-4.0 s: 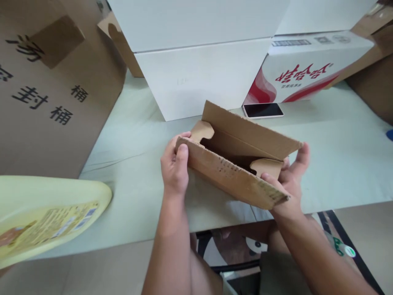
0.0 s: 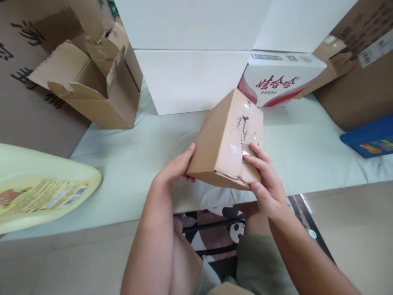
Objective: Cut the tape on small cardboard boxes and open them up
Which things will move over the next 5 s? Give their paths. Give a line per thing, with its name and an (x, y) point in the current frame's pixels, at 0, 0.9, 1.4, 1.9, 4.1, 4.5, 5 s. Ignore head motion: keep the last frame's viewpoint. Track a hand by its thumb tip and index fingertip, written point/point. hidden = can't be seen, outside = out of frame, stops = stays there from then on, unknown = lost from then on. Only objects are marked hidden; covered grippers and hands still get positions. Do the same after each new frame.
small brown cardboard box: (226, 141) (218, 167) (220, 169) hidden hidden (205, 176) (221, 177)
white utility knife: hidden (253, 158) (253, 160) (268, 147) (271, 154) (243, 161) (243, 161)
left hand: (203, 146)/(202, 168) (196, 147)/(197, 137) (198, 148)/(198, 138) unknown
right hand: (251, 182)/(242, 161) (243, 184)/(229, 183) (243, 173)/(243, 167) (257, 166)/(264, 150) (256, 161)/(257, 153) (238, 182)/(237, 174) (256, 198)/(258, 163)

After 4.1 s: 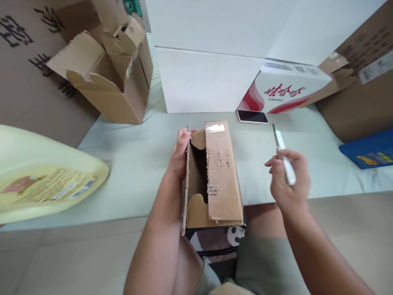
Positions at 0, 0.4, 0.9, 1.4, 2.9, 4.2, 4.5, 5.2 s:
small brown cardboard box: hidden (216, 175) (229, 177) (237, 164) (234, 156) (234, 154) (266, 133) (321, 97)
white utility knife: (284, 157) (249, 165) stops
right hand: (269, 163)/(268, 155) (244, 184)/(242, 176) (266, 200)/(264, 167) (275, 202)/(283, 169) (271, 175)/(268, 172) (268, 189)/(263, 190) unknown

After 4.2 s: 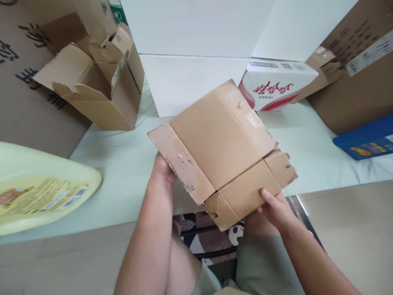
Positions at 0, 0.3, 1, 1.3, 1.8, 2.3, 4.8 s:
small brown cardboard box: (222, 154) (254, 131) (307, 93) stops
small brown cardboard box: (95, 92) (95, 92) (95, 92) (95, 92) (95, 92) (126, 105) (218, 165)

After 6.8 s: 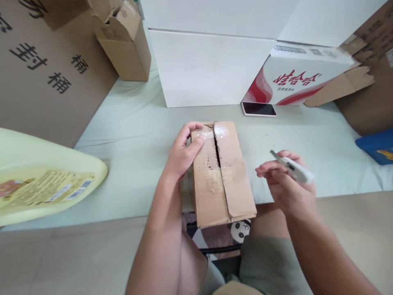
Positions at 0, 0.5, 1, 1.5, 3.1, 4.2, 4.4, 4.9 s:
small brown cardboard box: (221, 174) (221, 174) (222, 175) (222, 175) hidden (210, 177) stops
white utility knife: (294, 168) (268, 159) (257, 154) (254, 151) (263, 169) (255, 175) stops
right hand: (268, 166)/(276, 158) (244, 146)/(245, 145) (227, 142)/(223, 146) (227, 136)/(221, 144) (241, 155)/(231, 164) (239, 171)/(229, 172) (238, 170)/(228, 172) (237, 168)/(229, 168)

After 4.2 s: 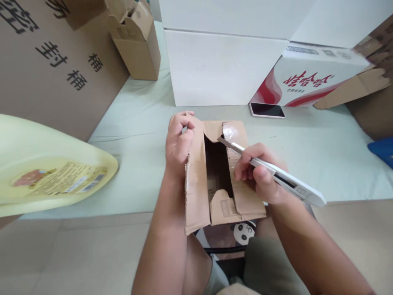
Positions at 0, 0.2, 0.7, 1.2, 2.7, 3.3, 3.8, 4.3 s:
small brown cardboard box: (222, 174) (223, 174) (223, 173) (223, 174) (227, 172) (224, 157) (243, 151) (241, 152)
white utility knife: (273, 171) (272, 171) (272, 171) (277, 143) (279, 169) (285, 168) stops
left hand: (192, 128)/(193, 129) (190, 130)/(189, 111) (190, 129)/(193, 114) (193, 128)/(197, 117) (194, 125)/(198, 116) (185, 127)/(184, 118) (198, 130)/(197, 122) (211, 139)/(210, 150)
right hand: (254, 168)/(242, 169) (253, 167)/(241, 169) (252, 165)/(242, 166) (248, 144)/(263, 134) (271, 171)/(272, 160) (257, 187)/(252, 196) (285, 202)/(270, 168) (255, 185)/(272, 165)

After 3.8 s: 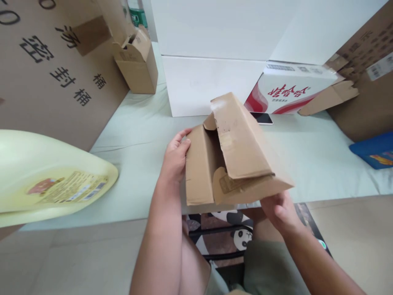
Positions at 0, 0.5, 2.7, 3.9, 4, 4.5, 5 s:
small brown cardboard box: (233, 156) (232, 157) (236, 172) (242, 163) (253, 158) (386, 125) (329, 92)
left hand: (193, 139)/(192, 131) (205, 146)/(204, 156) (203, 147)/(197, 149) (211, 150)/(210, 140) (221, 148)/(218, 141) (229, 134)/(229, 137) (210, 126)/(219, 135)
right hand: (272, 200)/(260, 171) (247, 188)/(262, 168) unknown

